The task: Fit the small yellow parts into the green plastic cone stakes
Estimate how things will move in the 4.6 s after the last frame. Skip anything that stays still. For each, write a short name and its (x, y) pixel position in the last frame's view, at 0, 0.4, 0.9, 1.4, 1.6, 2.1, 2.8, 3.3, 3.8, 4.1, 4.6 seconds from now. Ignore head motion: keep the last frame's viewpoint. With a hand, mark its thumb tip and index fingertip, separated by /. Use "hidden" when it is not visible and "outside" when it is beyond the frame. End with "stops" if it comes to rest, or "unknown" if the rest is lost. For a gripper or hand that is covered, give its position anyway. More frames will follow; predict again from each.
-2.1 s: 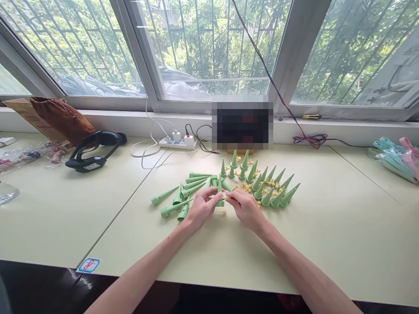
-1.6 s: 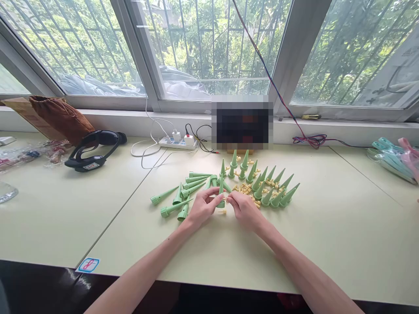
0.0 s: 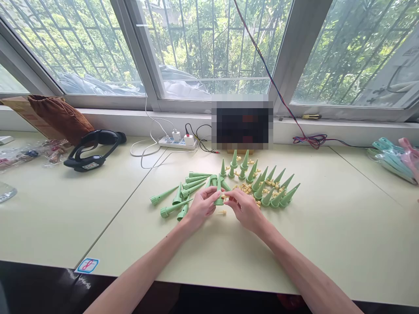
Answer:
left hand: (222, 191)/(225, 193) (225, 194)/(227, 192) (228, 198)/(229, 193) (228, 201)/(230, 194) (229, 199)/(230, 193) (224, 193)/(226, 191) (225, 196)/(226, 190) (226, 195)/(227, 191) (223, 192)/(223, 191) (224, 193)/(224, 191) (228, 198)/(228, 192)
right hand: (227, 200)/(223, 198) (228, 199)/(227, 203) (230, 196)/(236, 208) (230, 195)/(237, 208) (229, 195)/(230, 201) (228, 200)/(223, 198) (228, 198)/(228, 206) (228, 195)/(229, 205) (227, 198)/(224, 199) (227, 198)/(225, 201) (229, 195)/(236, 207)

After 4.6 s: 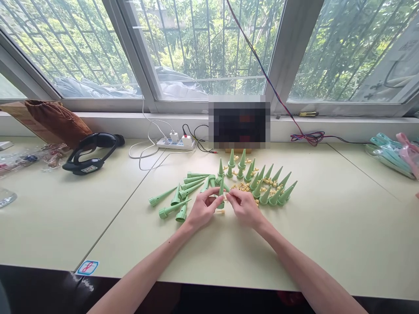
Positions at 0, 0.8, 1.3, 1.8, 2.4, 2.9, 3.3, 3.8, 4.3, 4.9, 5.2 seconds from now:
left hand: (226, 197)/(227, 192) (222, 192)/(223, 191) (223, 195)/(225, 192) (223, 196)/(226, 192) (220, 190)/(221, 191) (221, 192)/(222, 193) (224, 196)/(227, 194) (227, 199)/(229, 193) (223, 193)/(224, 191) stops
right hand: (227, 194)/(234, 206) (226, 197)/(221, 196) (226, 197)/(225, 203) (228, 196)/(230, 207) (225, 199)/(221, 196) (225, 199)/(222, 199) (228, 195)/(231, 207) (227, 194)/(231, 206) (226, 197)/(221, 197) (226, 197)/(225, 203) (227, 198)/(229, 207)

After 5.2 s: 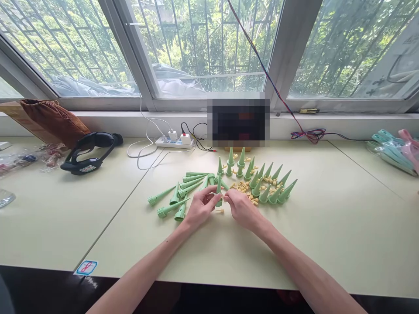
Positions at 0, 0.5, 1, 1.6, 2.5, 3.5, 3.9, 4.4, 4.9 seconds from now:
right hand: (227, 197)/(228, 205) (226, 193)/(229, 205) (225, 197)/(221, 195) (226, 197)/(224, 202) (226, 193)/(225, 196) (226, 196)/(228, 206) (225, 194)/(230, 207) (225, 196)/(222, 195) (227, 199)/(225, 204)

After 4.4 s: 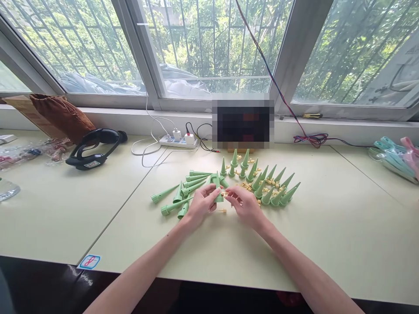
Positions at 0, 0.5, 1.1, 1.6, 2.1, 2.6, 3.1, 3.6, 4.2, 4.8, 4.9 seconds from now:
small yellow valve piece: (223, 194) (225, 198) (225, 200) (227, 201) (228, 202) (227, 199) (227, 198) (226, 195) (222, 193) (222, 195) (222, 196)
small yellow screw pin: (223, 211) (223, 211) (223, 211) (223, 211) (223, 211) (223, 211) (223, 211) (223, 211) (227, 201) (231, 192) (231, 193)
left hand: (222, 189)/(222, 192) (225, 192)/(226, 195) (226, 196)/(227, 192) (226, 199)/(230, 195) (227, 200)/(231, 197) (228, 197)/(230, 195) (227, 196)/(231, 195) (227, 194)/(230, 193) (220, 189)/(215, 177) (220, 190)/(220, 180) (221, 190)/(222, 185)
right hand: (228, 196)/(224, 195) (229, 199)/(227, 204) (227, 202)/(230, 208) (226, 202)/(229, 208) (228, 201)/(230, 208) (226, 200)/(235, 214) (227, 201)/(235, 214) (226, 197)/(229, 208) (224, 210)/(222, 209) (232, 194)/(228, 197) (233, 192)/(229, 195)

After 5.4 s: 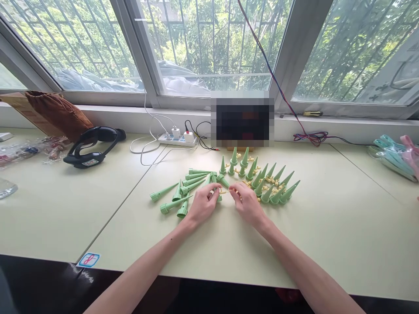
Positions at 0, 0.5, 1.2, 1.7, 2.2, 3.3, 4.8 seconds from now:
left hand: (221, 190)/(223, 189) (220, 190)/(223, 189) (221, 192)/(224, 181) (221, 192)/(216, 172) (221, 192)/(217, 180) stops
right hand: (233, 190)/(228, 192) (233, 191)/(228, 192) (229, 195)/(226, 196) (228, 195)/(226, 197) (228, 196)/(226, 197) (228, 193)/(232, 203) (227, 194)/(227, 199)

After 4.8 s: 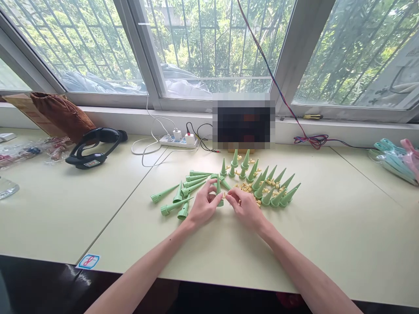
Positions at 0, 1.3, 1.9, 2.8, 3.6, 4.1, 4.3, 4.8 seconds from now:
left hand: (224, 193)/(220, 183) (225, 195)/(222, 183) (224, 194)/(222, 183) (227, 194)/(225, 187) (228, 197)/(226, 192) (228, 195)/(226, 196) stops

